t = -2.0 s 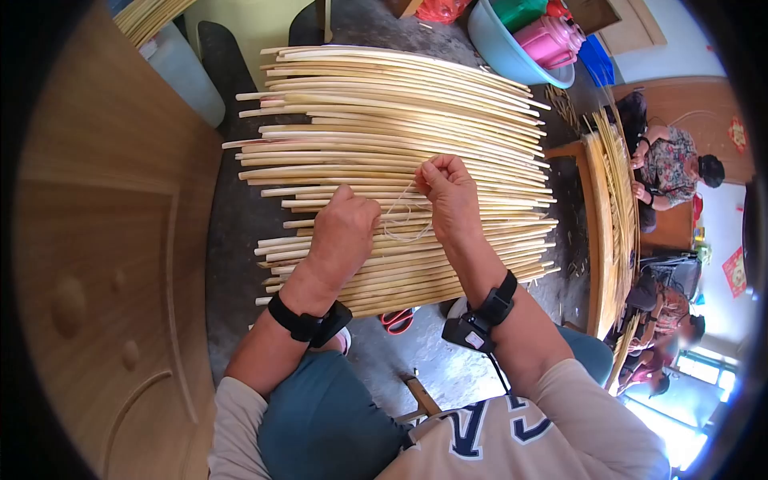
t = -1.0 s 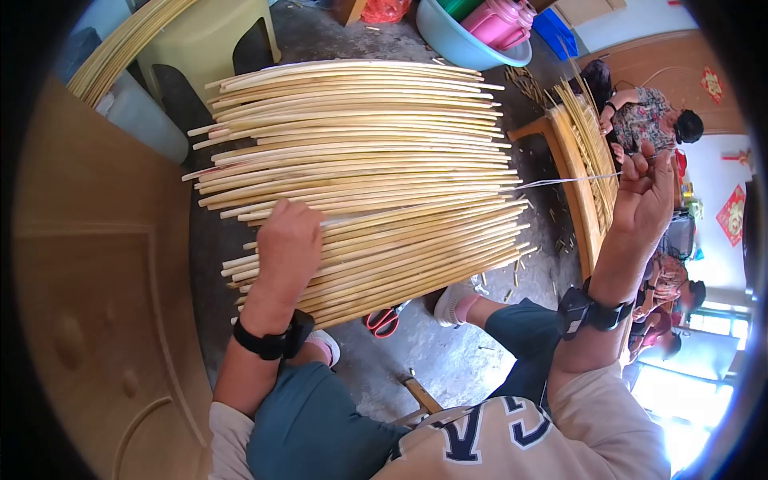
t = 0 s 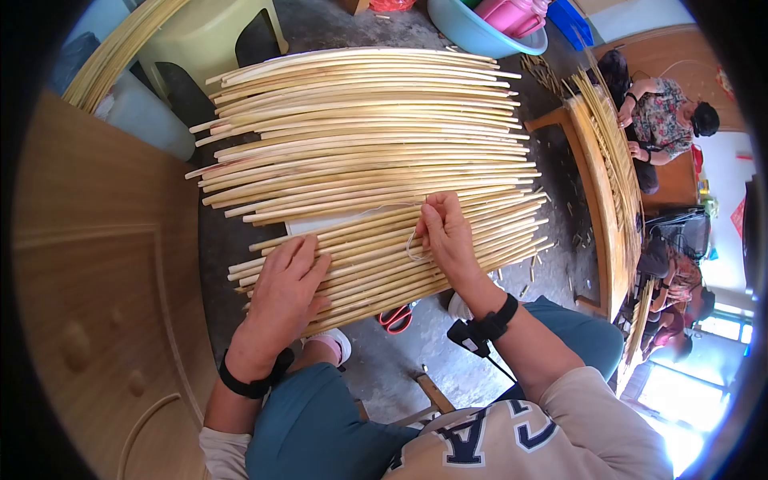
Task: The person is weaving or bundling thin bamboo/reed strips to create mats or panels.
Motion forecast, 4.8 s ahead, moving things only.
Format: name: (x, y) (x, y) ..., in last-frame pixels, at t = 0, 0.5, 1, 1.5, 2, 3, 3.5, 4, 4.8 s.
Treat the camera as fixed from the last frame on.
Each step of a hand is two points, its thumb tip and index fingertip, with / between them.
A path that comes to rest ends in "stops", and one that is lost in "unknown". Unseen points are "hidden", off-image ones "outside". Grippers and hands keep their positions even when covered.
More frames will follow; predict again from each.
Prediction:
needle with white string: (410, 240) (408, 229) (411, 217) (420, 210) (423, 210) (422, 203) (420, 224) stops
left hand: (320, 290)/(329, 259) (304, 275)/(314, 235) (300, 249)/(304, 222) (329, 207)/(331, 204) stops
right hand: (426, 205)/(427, 201) (418, 189)/(420, 188) (432, 172)/(431, 173) (373, 226)/(372, 228) (360, 222)/(362, 225) (412, 200)/(409, 204) (354, 231)/(354, 234) stops

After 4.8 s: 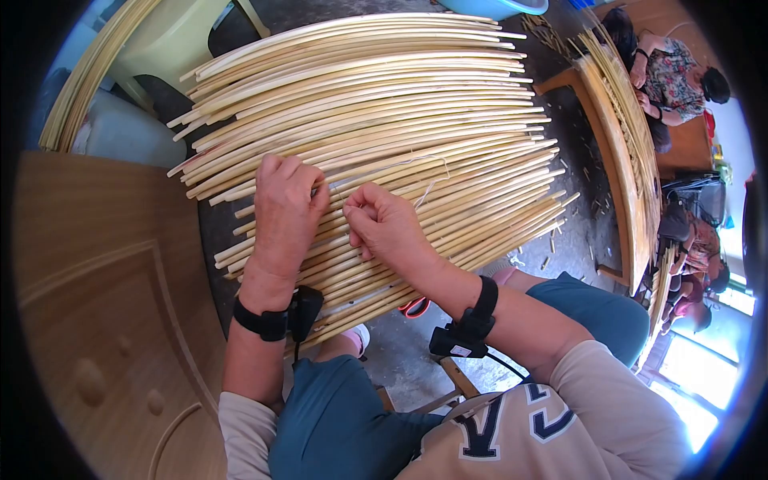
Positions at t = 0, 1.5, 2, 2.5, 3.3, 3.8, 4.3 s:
stitched reed mat: (384, 242) (379, 243) (374, 245) (370, 247) (363, 243) (358, 235) (360, 231)
needle with white string: (424, 196) (421, 199) (418, 197) (416, 193) (353, 189) (341, 174) (336, 172)
right hand: (349, 210)/(347, 211) (343, 208)/(344, 211) (342, 205)/(342, 207) (341, 193)/(342, 203) (327, 170)/(338, 165) (325, 149)/(337, 150) (327, 153)/(331, 153)

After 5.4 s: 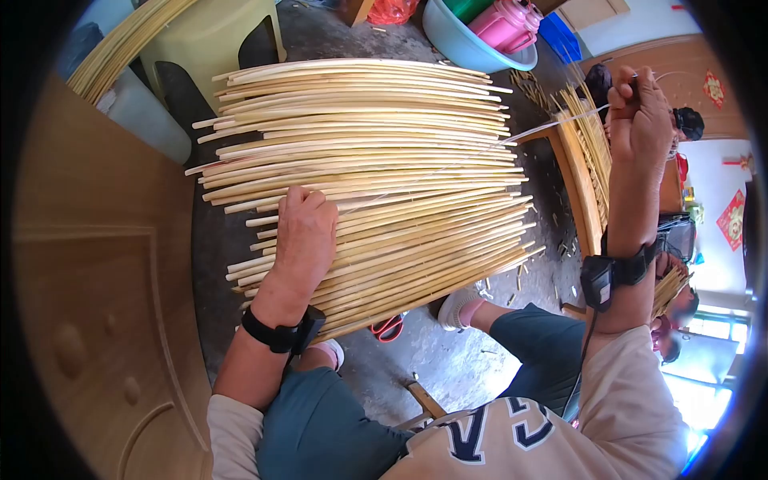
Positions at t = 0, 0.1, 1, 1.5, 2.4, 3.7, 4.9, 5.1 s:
needle with white string: (510, 139) (507, 140) (372, 196) stops
right hand: (647, 70)/(637, 69) (621, 76)/(611, 75) (350, 226)/(352, 228) (353, 229)/(351, 232) (347, 226)/(350, 230) (351, 231)/(351, 235) (344, 225)/(346, 230) (342, 225)/(345, 232)

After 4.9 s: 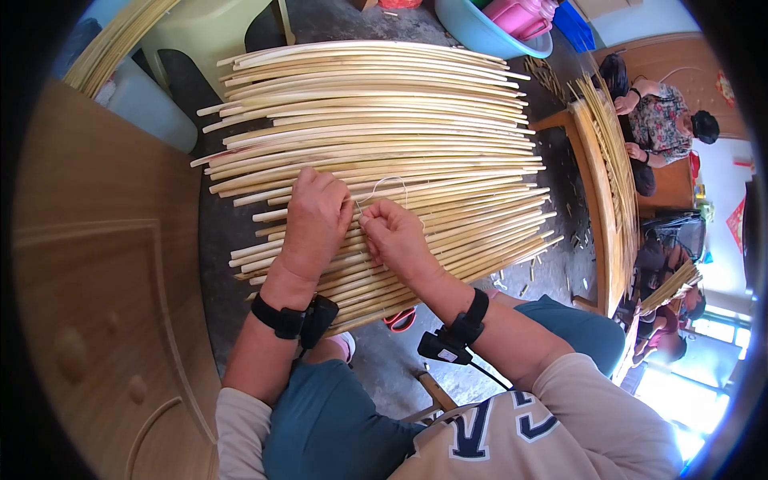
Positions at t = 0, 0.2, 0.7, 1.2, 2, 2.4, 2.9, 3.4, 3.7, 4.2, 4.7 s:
stitched reed mat: (391, 252) (391, 253) (384, 251) (377, 250) (375, 250) (372, 249) (378, 250) (378, 249) (388, 246) (412, 248) (489, 248)
needle with white string: (390, 180) (389, 180) (357, 227) (355, 232) (379, 216) (353, 235) (361, 227) (377, 201) (423, 140) (545, 135) (562, 198)
left hand: (346, 200)/(343, 199) (347, 198)/(343, 197) (342, 202)/(344, 196) (345, 198)/(347, 191) (340, 200)/(345, 197) (338, 200)/(343, 195) (338, 196)/(347, 193) (338, 200)/(348, 198) (342, 201)/(354, 195) (342, 205)/(349, 202) (229, 253)/(220, 229)
right hand: (359, 215)/(361, 220) (356, 215)/(360, 222) (381, 176)/(394, 173) (355, 189)/(363, 186) (386, 142)/(389, 145) (354, 189)/(361, 186) (363, 166)/(368, 166) (372, 155)/(374, 159) (516, 80)/(505, 85) (673, 126)/(661, 127) (590, 197)/(581, 200)

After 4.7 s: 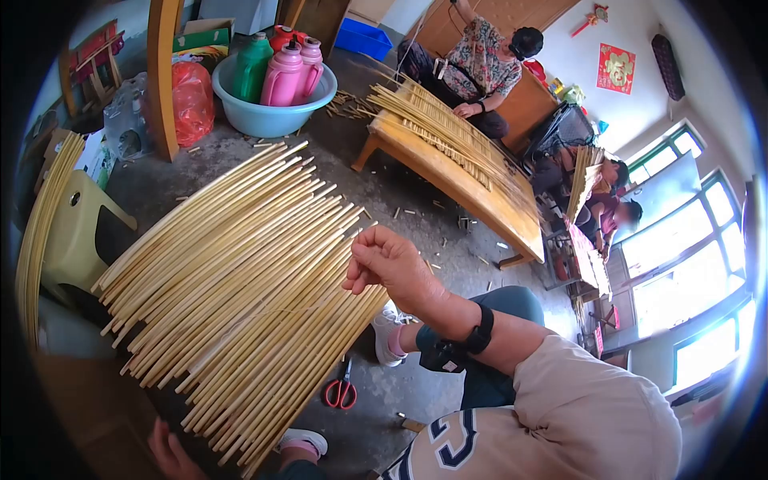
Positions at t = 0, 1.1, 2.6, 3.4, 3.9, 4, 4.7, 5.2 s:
stitched reed mat: (288, 348) (280, 364) (284, 360) (267, 369) stops
needle with white string: (330, 266) (281, 309) (196, 297) (244, 322) (281, 335) (271, 346) (224, 326) (223, 326)
left hand: (172, 423)/(158, 410) (235, 457)/(232, 453) (187, 339)/(186, 334) (200, 344)/(197, 340) (204, 334)/(203, 334) stops
right hand: (355, 245)/(353, 250) (322, 327)/(325, 332) (204, 311)/(211, 323) (273, 256)/(267, 264) (360, 243)/(355, 256) (361, 268)/(357, 276) (226, 343)/(231, 346) (225, 343)/(231, 346)

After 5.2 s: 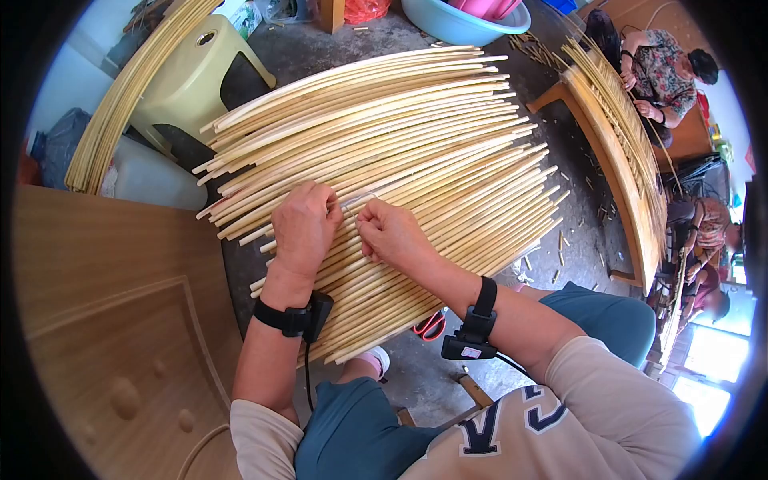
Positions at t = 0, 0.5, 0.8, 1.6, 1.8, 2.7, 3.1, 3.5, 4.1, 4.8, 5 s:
stitched reed mat: (396, 263) (395, 263) (394, 264) (392, 265) (392, 265) (392, 265) (391, 266) (387, 266) (384, 263) (378, 262) (377, 262)
needle with white string: (362, 199) (361, 200) (360, 201) (357, 203) (357, 203) (356, 204) (355, 203) (348, 208) (342, 200) stops
right hand: (356, 219)/(360, 225) (356, 220)/(359, 225) (355, 221)/(358, 226) (355, 221)/(360, 225) (353, 221)/(359, 222) (355, 216)/(358, 218) (354, 215)/(357, 216) (347, 206)/(350, 214) (341, 195)/(347, 191) (338, 193)/(347, 188) (337, 189)/(343, 183)

